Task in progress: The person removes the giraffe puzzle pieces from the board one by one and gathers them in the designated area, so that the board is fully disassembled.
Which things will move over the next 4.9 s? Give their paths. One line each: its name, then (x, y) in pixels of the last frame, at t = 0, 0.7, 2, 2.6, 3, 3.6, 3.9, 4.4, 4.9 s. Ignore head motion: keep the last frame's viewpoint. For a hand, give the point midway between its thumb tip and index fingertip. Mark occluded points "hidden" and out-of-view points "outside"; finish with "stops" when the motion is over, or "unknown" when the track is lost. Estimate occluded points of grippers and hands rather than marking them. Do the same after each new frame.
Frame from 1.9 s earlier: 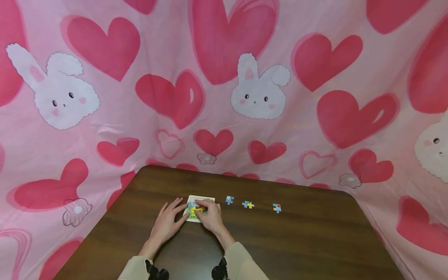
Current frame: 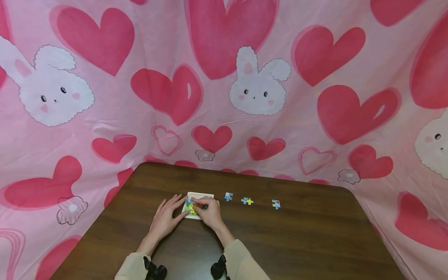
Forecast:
blue and green puzzle piece with a yellow corner: (190, 201) (190, 203) (195, 200) (201, 202) (219, 212) (226, 217) (224, 219) (223, 222) (222, 224)
right hand: (191, 205) (193, 205) (195, 202) (204, 206) (219, 214) (226, 221) (225, 222) (224, 225) (218, 214)

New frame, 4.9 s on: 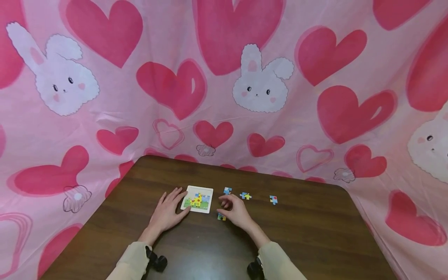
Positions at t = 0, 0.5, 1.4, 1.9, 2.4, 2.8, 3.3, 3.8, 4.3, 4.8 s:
right hand: (217, 207) (205, 198) (197, 200) stops

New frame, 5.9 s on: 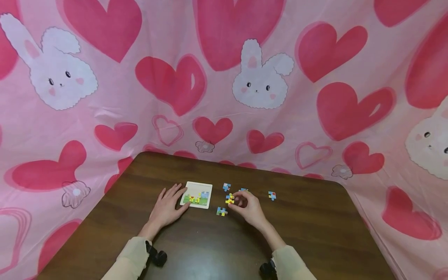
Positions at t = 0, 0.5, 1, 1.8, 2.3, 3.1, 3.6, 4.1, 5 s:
yellow and blue giraffe body puzzle piece: (230, 199) (242, 212) (242, 214) hidden hidden (242, 214) stops
right hand: (230, 204) (242, 217) (242, 219) (226, 204) (209, 196) (206, 197) stops

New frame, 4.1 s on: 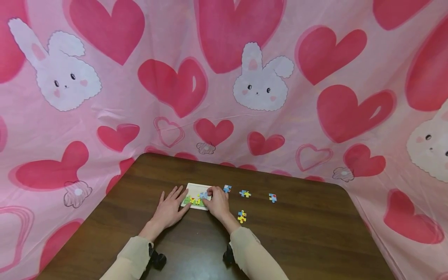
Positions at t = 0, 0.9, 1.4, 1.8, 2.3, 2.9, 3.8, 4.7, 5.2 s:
light blue puzzle piece with a yellow tab: (204, 196) (206, 197) (206, 199) (210, 197) (231, 199) (255, 209) (273, 222) stops
right hand: (203, 198) (205, 200) (206, 201) (212, 200) (233, 203) (258, 214) (277, 226) (222, 204) (193, 204)

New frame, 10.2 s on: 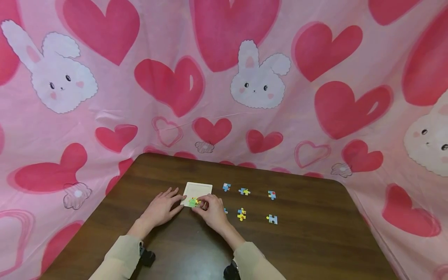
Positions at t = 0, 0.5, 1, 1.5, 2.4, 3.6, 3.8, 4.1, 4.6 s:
green corner puzzle piece: (193, 202) (215, 223) (220, 235) (218, 237) stops
right hand: (193, 207) (214, 229) (220, 242) (219, 239) (195, 205) stops

